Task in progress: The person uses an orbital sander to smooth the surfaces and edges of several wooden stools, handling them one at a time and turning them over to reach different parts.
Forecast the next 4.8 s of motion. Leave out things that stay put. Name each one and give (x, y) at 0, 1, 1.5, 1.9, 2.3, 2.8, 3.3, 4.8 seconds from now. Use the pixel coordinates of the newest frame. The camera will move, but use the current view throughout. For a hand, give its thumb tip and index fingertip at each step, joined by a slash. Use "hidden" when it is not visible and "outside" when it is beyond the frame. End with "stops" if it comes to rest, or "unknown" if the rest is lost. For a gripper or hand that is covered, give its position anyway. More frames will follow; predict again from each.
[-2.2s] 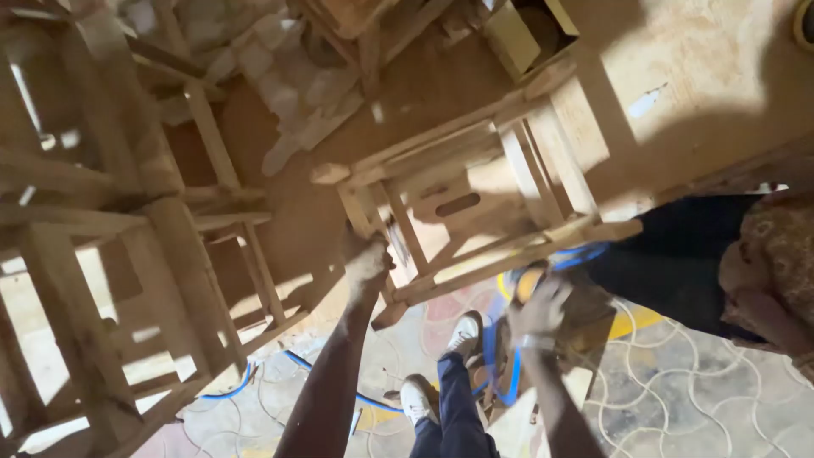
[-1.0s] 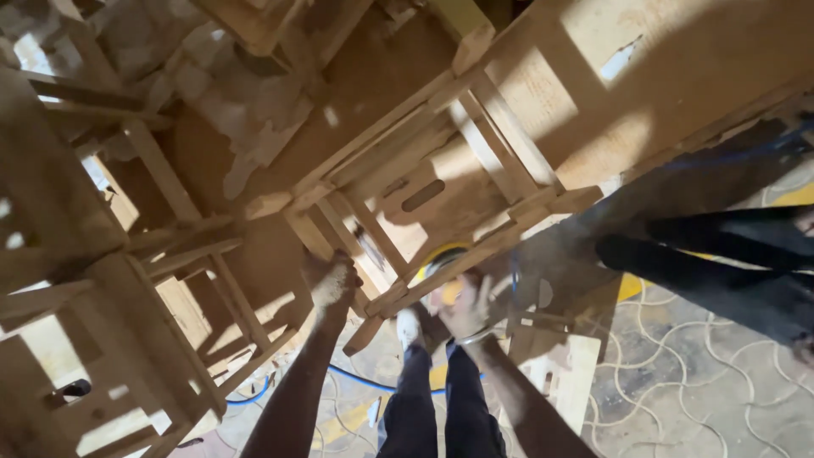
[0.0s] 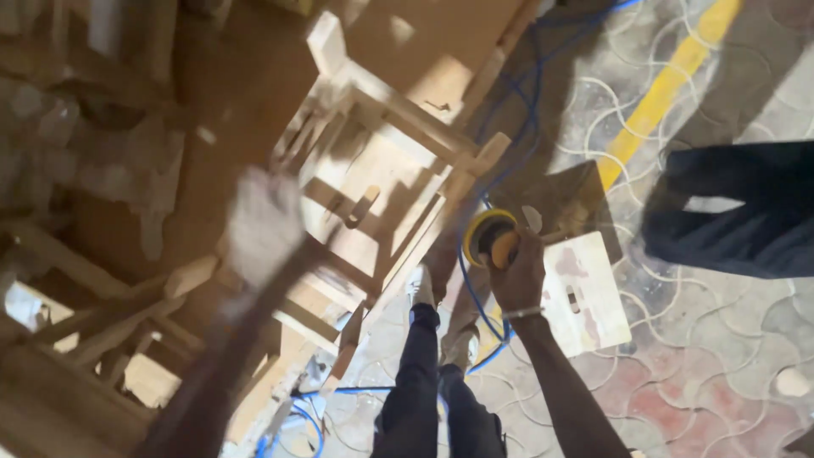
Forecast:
wooden stool: (369, 204) (366, 210) (363, 219) (339, 226) (323, 232) (334, 223) (334, 217) (322, 229)
yellow and black orbital sander: (493, 240) (449, 271) (433, 227) (435, 296) (438, 270) (415, 294) (433, 292) (447, 302)
left hand: (314, 218)/(276, 176) (287, 202)/(277, 182) (287, 202)/(282, 184) (271, 231)/(268, 246) (295, 290)/(292, 297) (302, 274)/(300, 290) (307, 271)/(307, 288) (341, 292)/(344, 294)
right hand: (485, 255)/(518, 228) (434, 280)/(454, 258) (442, 243)/(452, 215) (433, 312)/(449, 282) (438, 291)/(454, 256) (432, 324)/(428, 309) (433, 303)/(451, 285) (439, 314)/(468, 280)

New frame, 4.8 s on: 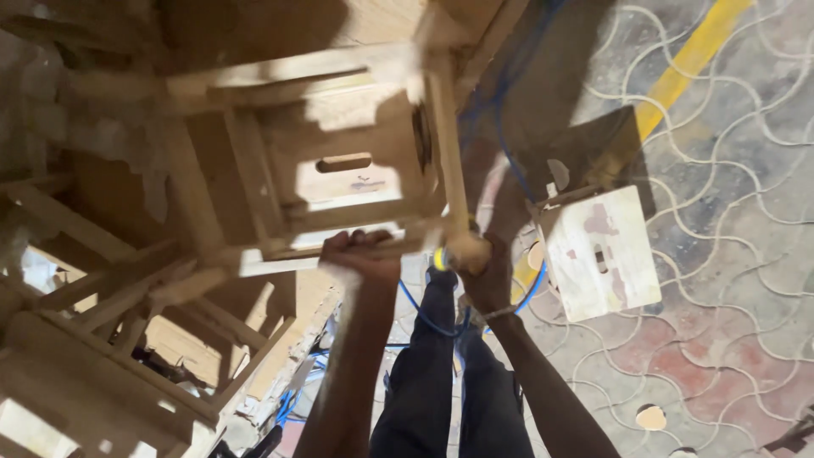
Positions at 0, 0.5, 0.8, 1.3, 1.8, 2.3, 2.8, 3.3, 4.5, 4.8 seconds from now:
wooden stool: (324, 163) (360, 153) (367, 151) (371, 164) (354, 154) (365, 159) (356, 192) (315, 161) (290, 130) (288, 126)
yellow and black orbital sander: (458, 257) (522, 163) (469, 226) (534, 155) (440, 237) (464, 140) (447, 272) (465, 217) (437, 225) (440, 209)
left hand: (343, 234)/(346, 237) (273, 132)/(243, 105) (251, 130)/(235, 120) (251, 128)/(238, 125) (262, 163)/(256, 168) (264, 179)/(262, 187) (269, 219)/(273, 228) (290, 245)/(299, 251) (291, 213)/(302, 227) (276, 196)/(290, 203)
right hand: (448, 269)/(483, 235) (521, 175)/(552, 131) (464, 235)/(486, 192) (519, 170)/(549, 132) (433, 252)/(455, 225) (475, 172)/(481, 137) (439, 284)/(459, 259) (444, 241)/(474, 220) (433, 242)/(444, 208) (443, 196)/(453, 200)

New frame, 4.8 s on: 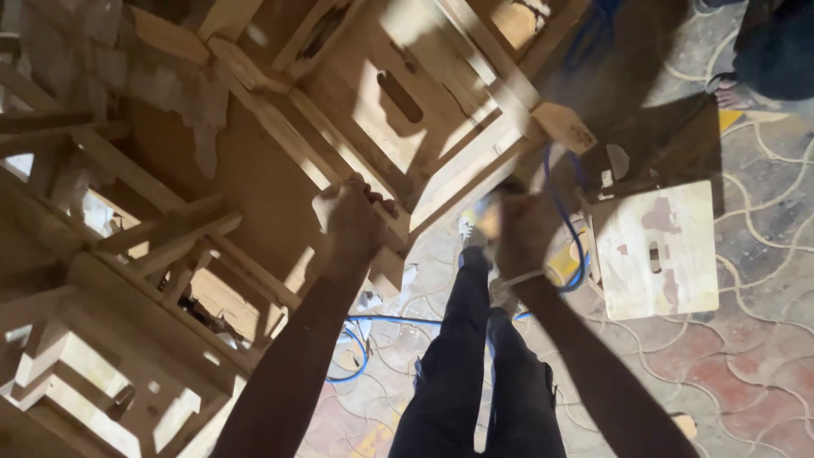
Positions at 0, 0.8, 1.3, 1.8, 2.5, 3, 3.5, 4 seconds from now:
wooden stool: (382, 108) (378, 123) (350, 125) (363, 158) (176, 197) stops
yellow and black orbital sander: (496, 210) (542, 184) (690, 302) outside (572, 211) (377, 345) (473, 87) hidden
worn sanding disc: hidden hidden hidden hidden (522, 231) (245, 387) (322, 215) hidden
left hand: (356, 174)/(369, 182) (366, 196)/(383, 205) (392, 213)/(374, 211) (455, 240)/(400, 163) unknown
right hand: (503, 198)/(510, 203) (548, 190)/(548, 170) (666, 312)/(750, 294) (781, 233)/outside (538, 248)/(443, 122) (378, 438)/(374, 244) (524, 242)/outside unknown

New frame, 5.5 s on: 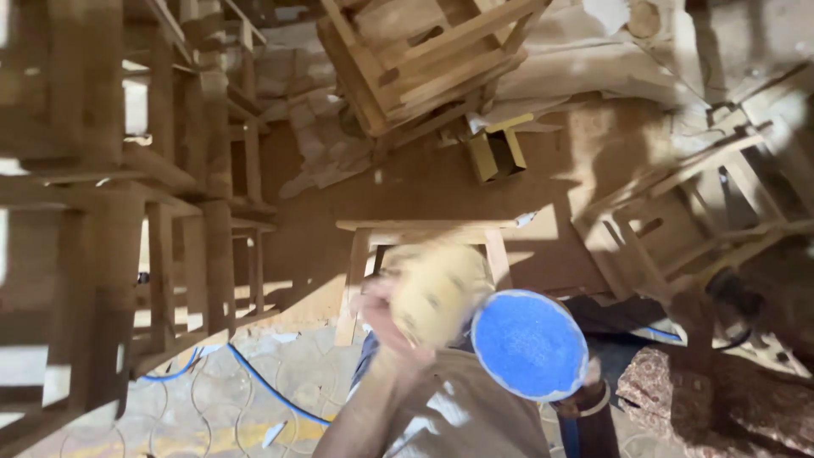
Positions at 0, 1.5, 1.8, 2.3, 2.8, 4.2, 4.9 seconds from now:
yellow and black orbital sander: (532, 346) (551, 381) (526, 369) (539, 369) (580, 327) (418, 436) (477, 423)
tan P80 sanding disc: hidden hidden hidden hidden (564, 187) (444, 319) (447, 324)
white round backing paper: hidden hidden hidden hidden hidden (440, 314) (385, 275)
left hand: (440, 331)/(405, 284) (507, 175)/(512, 166) (506, 180)/(509, 174) (509, 176)/(507, 171) (549, 181)/(560, 167) (438, 364)/(448, 359) (336, 255)/(342, 252)
right hand: (574, 354)/(540, 330) (550, 383)/(574, 367) (541, 362)/(555, 348) (558, 371)/(569, 358) (570, 348)/(604, 306) outside/(436, 379) outside/(483, 354)

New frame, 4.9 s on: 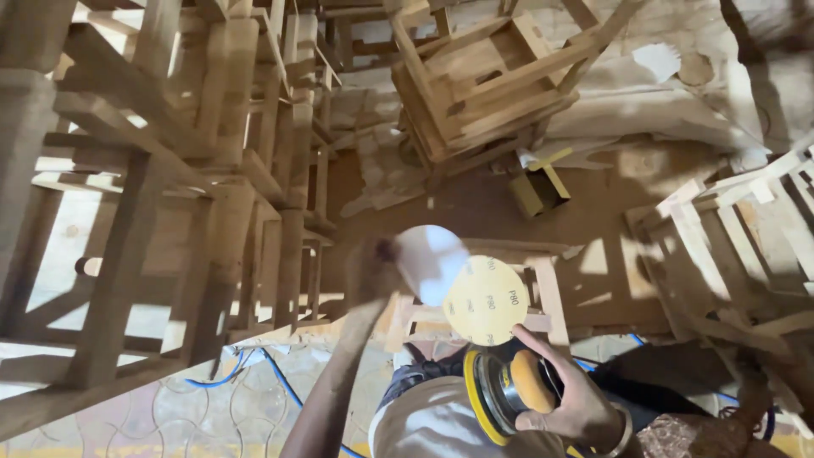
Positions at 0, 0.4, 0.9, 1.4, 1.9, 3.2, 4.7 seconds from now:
wooden stool: (490, 282) (490, 282) (490, 282) (490, 282) (490, 282) (490, 282) (474, 276)
yellow and black orbital sander: (511, 389) (580, 380) (582, 387) (566, 378) (515, 363) (487, 349) (383, 326)
tan P80 sanding disc: (486, 300) (539, 286) (538, 318) (484, 305) (490, 317) hidden hidden
left hand: (389, 241)/(394, 240) (333, 374)/(342, 367) (502, 304)/(562, 263) (464, 294)/(504, 261) (471, 326)/(519, 303) (458, 357)/(471, 334) (386, 333)/(398, 307)
right hand: (516, 426)/(518, 330) (599, 418)/(586, 319) (602, 426)/(568, 323) (552, 399)/(588, 343) (500, 389)/(547, 353) (486, 369)/(509, 332) (378, 341)/(373, 319)

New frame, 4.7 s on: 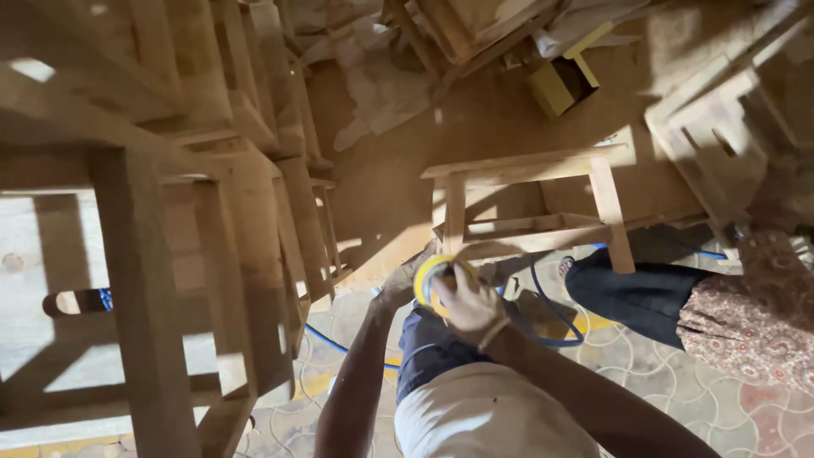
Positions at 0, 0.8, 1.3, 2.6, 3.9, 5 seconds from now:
wooden stool: (528, 207) (532, 210) (535, 205) (574, 203) (558, 196) (577, 184)
yellow and black orbital sander: (445, 282) (450, 244) (502, 201) (614, 210) (554, 236) (641, 228)
left hand: (432, 282)/(440, 253) (387, 252)/(399, 235) (440, 256)/(435, 238) (466, 240)/(459, 245) (460, 237)/(457, 240) (474, 221)/(454, 216)
right hand: (442, 299)/(433, 277) (451, 260)/(440, 237) (495, 214)/(510, 192) (600, 222)/(629, 196) (559, 255)/(587, 238) (636, 232)/(640, 214)

